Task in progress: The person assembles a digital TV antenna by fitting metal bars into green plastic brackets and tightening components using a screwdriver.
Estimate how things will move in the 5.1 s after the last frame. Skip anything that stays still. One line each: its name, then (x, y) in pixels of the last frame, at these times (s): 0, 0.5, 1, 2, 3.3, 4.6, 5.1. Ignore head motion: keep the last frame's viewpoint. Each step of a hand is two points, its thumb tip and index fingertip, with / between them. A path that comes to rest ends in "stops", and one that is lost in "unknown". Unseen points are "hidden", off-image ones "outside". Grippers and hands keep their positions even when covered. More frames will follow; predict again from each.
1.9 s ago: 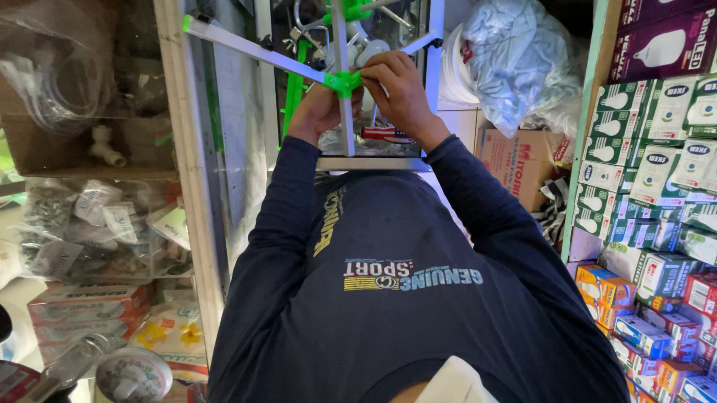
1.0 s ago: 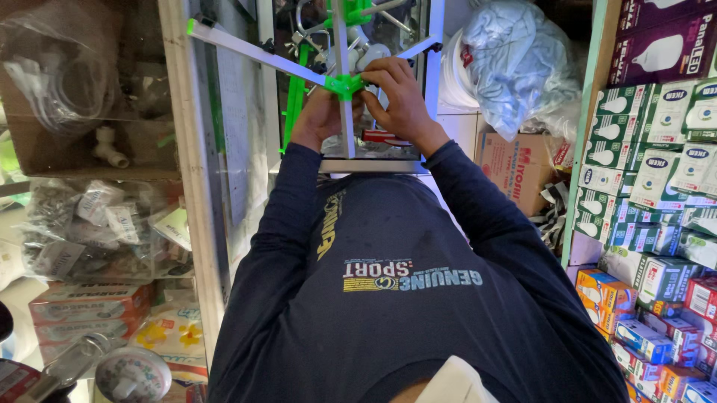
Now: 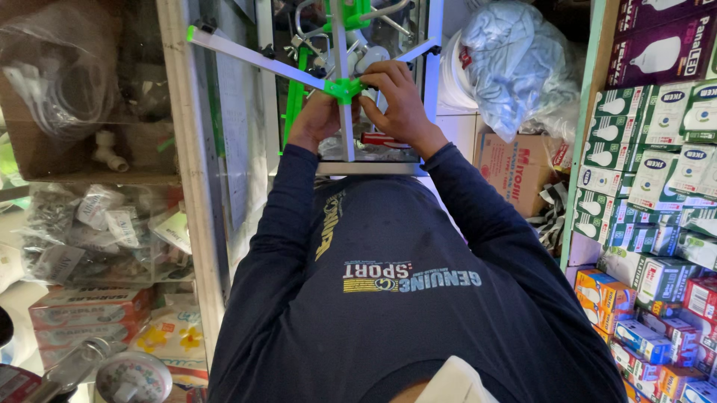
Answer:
screwdriver with American flag handle: (371, 139) (371, 139) (371, 139) (371, 139) (370, 137) (418, 105) (420, 106)
left hand: (345, 82)/(353, 89) (348, 81)/(354, 89) (348, 79)/(352, 90) (346, 80)/(354, 87) (329, 97)/(348, 88) (343, 98)/(346, 101) (343, 97)/(346, 99)
right hand: (364, 99)/(364, 79) (363, 92)/(364, 80) (364, 87)/(366, 81) (362, 85)/(365, 80) (388, 129)/(396, 115) (432, 126)/(441, 103) (434, 125)/(442, 102)

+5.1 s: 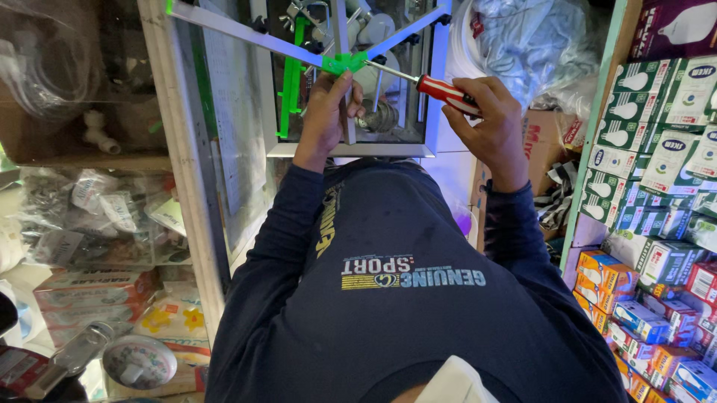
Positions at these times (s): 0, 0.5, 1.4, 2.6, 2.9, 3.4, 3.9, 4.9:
screwdriver with American flag handle: (430, 86) (431, 85) (420, 67) (421, 67) (422, 63) (423, 60) (427, 68) (379, 121)
right hand: (445, 107)/(455, 81) (446, 106)/(459, 79) (451, 78)/(459, 27) (438, 72)/(468, 13) (440, 84)/(467, 28) (434, 78)/(462, 13) (456, 75)/(459, 58) (389, 85)/(391, 71)

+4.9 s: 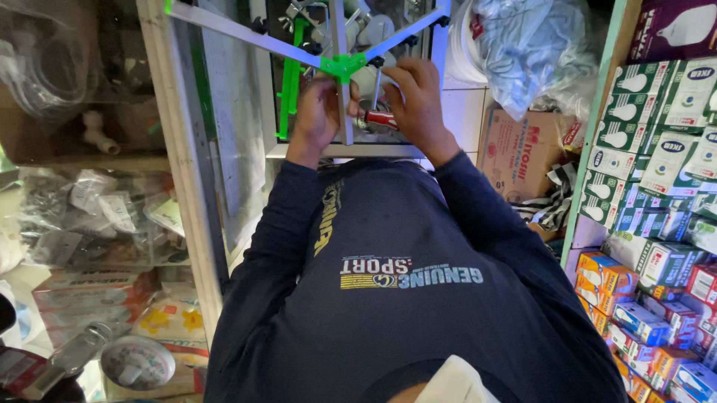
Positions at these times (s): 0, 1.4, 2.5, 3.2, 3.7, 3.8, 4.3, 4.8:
silver TV antenna with green brackets: (343, 66) (343, 78) (343, 75) (340, 80) stops
left hand: (329, 77)/(350, 69) (352, 63)/(359, 66) (360, 11)/(360, 37) (382, 10)/(375, 4) (374, 12)/outside (372, 13)/outside (355, 19)/outside (327, 88)/(335, 64)
right hand: (385, 86)/(387, 73) (365, 83)/(368, 77) (365, 76)/(372, 70) (363, 78)/(366, 71) stops

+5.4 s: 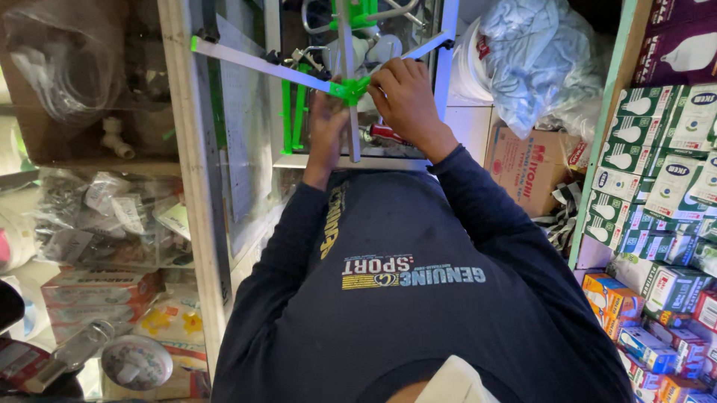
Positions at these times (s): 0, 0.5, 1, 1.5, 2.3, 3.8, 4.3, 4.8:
screwdriver with American flag handle: (380, 131) (382, 129) (453, 114) (433, 108) (433, 106) (430, 71) stops
left hand: (346, 113)/(336, 80) (364, 84)/(366, 73) (359, 81)/(364, 73) (357, 80)/(361, 70) (358, 81)/(361, 71) (365, 82)/(361, 76) (350, 83)/(360, 72) (354, 83)/(360, 70)
right hand: (370, 89)/(374, 81) (392, 145)/(399, 122) (459, 134)/(473, 119) (442, 123)/(455, 108) (446, 122)/(456, 103) (468, 72)/(483, 20) (456, 83)/(475, 32) (455, 81)/(468, 36)

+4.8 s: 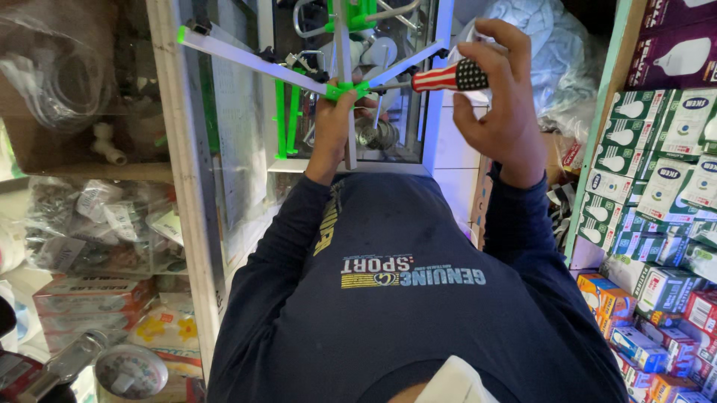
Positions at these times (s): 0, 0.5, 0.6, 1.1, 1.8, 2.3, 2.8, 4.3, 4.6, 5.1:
screwdriver with American flag handle: (429, 81) (432, 88) (434, 84) (448, 70) (447, 70) (446, 66) (445, 68) (445, 69) (445, 69) (428, 116)
right hand: (455, 91)/(467, 48) (486, 80)/(502, 50) (511, 76)/(504, 56) (527, 71)/(524, 39) (511, 70)/(527, 32) (517, 70)/(530, 31) (520, 67)/(532, 25) (503, 65)/(529, 29) (499, 64)/(530, 32) (466, 93)/(474, 83)

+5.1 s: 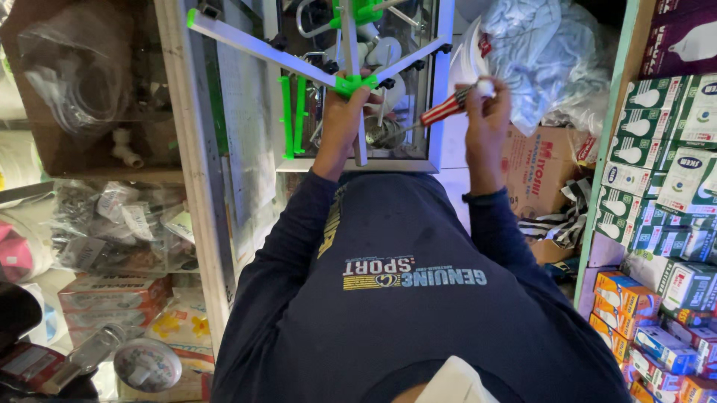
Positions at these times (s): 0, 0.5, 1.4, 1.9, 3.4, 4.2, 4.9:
screwdriver with American flag handle: (436, 113) (398, 136) (382, 141) stops
right hand: (475, 89)/(483, 78) (429, 124)/(440, 117) (375, 80)/(382, 81) (378, 85)/(385, 78) (380, 85)/(377, 77) (377, 84)/(381, 78) (376, 90)/(378, 82)

